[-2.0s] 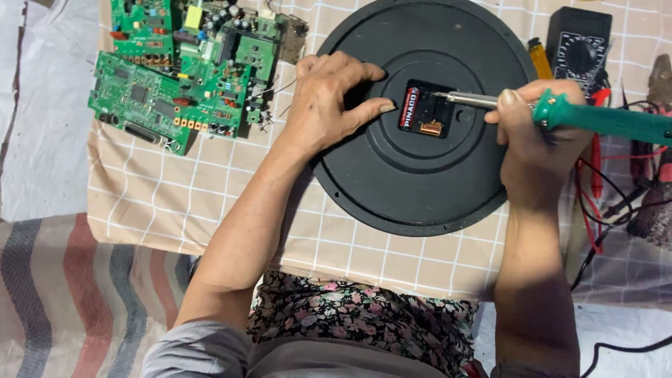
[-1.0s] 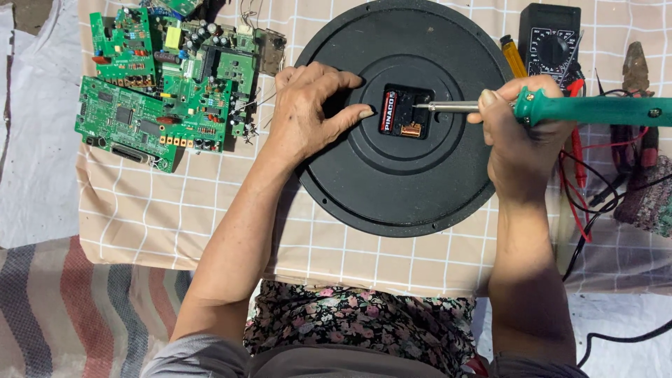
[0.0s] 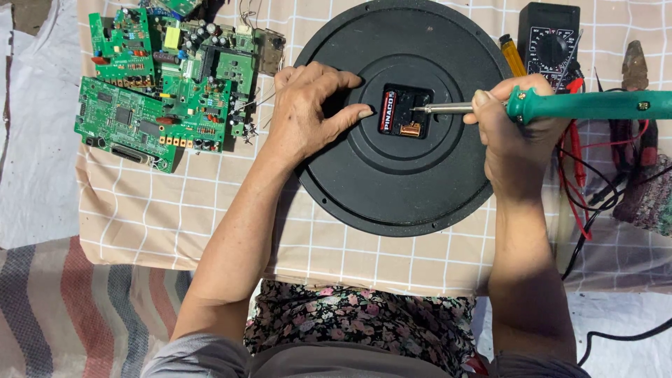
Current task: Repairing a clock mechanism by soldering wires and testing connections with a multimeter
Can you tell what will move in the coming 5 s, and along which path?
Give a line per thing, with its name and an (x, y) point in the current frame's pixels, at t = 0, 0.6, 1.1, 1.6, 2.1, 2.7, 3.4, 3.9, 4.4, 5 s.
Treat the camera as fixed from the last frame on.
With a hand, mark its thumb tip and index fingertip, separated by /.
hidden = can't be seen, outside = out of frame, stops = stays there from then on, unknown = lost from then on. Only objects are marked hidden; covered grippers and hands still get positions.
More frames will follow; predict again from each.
green-handled soldering iron: (541, 106) (543, 107) (540, 108) (529, 109) (542, 112) (529, 113) (538, 112) (530, 113) (536, 111) (538, 110)
right hand: (481, 96)/(496, 102) (484, 93)/(496, 104) (481, 93)/(494, 104) (469, 95)/(484, 102) (482, 97)/(494, 107) (468, 106)/(483, 111) (476, 105)/(490, 117) (468, 108)/(483, 119) (475, 107)/(490, 116) (475, 108)/(489, 118)

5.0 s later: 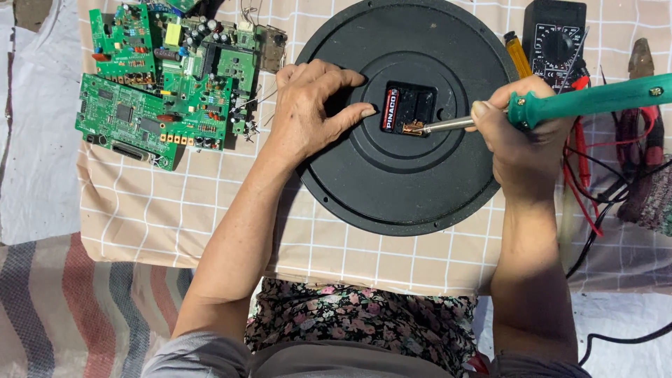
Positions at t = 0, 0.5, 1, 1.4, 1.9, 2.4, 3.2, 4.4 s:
green-handled soldering iron: (544, 108) (554, 106) (565, 103) (569, 100) (570, 99) (548, 104) (544, 102) (550, 102)
right hand: (479, 105)/(493, 116) (490, 101)/(508, 111) (499, 99)/(517, 110) (503, 93)/(518, 107) (504, 92)/(520, 104) (487, 95)/(502, 105) (483, 95)/(496, 102) (488, 90)/(503, 98)

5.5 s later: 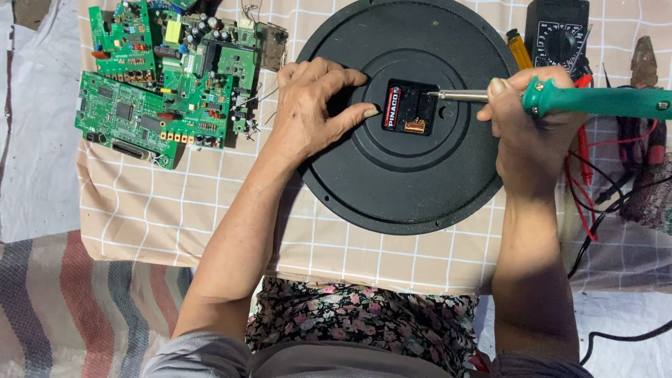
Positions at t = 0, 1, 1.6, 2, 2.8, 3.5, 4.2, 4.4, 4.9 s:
right hand: (497, 82)/(509, 94) (493, 86)/(509, 95) (491, 86)/(506, 93) (500, 86)/(517, 97) (495, 88)/(511, 97) (487, 93)/(505, 101) stops

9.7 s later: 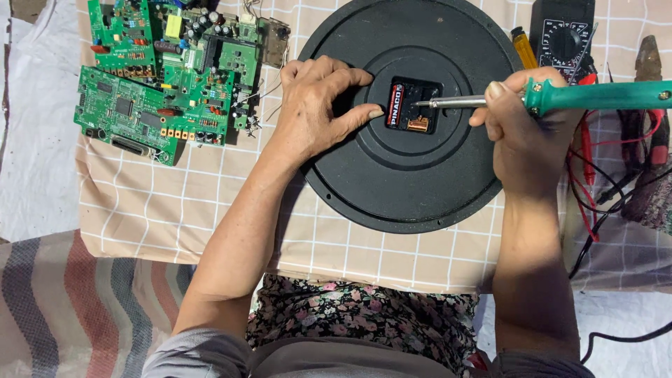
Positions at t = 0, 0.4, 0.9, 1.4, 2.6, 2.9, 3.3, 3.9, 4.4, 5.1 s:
green-handled soldering iron: (556, 98) (553, 96) (544, 98) (541, 99) (537, 100) (537, 100) (542, 99) (546, 98) (543, 98) (549, 98)
right hand: (493, 89)/(504, 100) (492, 85)/(500, 97) (482, 88)/(495, 93) (480, 90)/(492, 97) (475, 91)/(488, 96) (476, 91)/(489, 95) (481, 88)/(493, 94) (485, 87)/(497, 92) (481, 88)/(493, 96) (489, 88)/(499, 96)

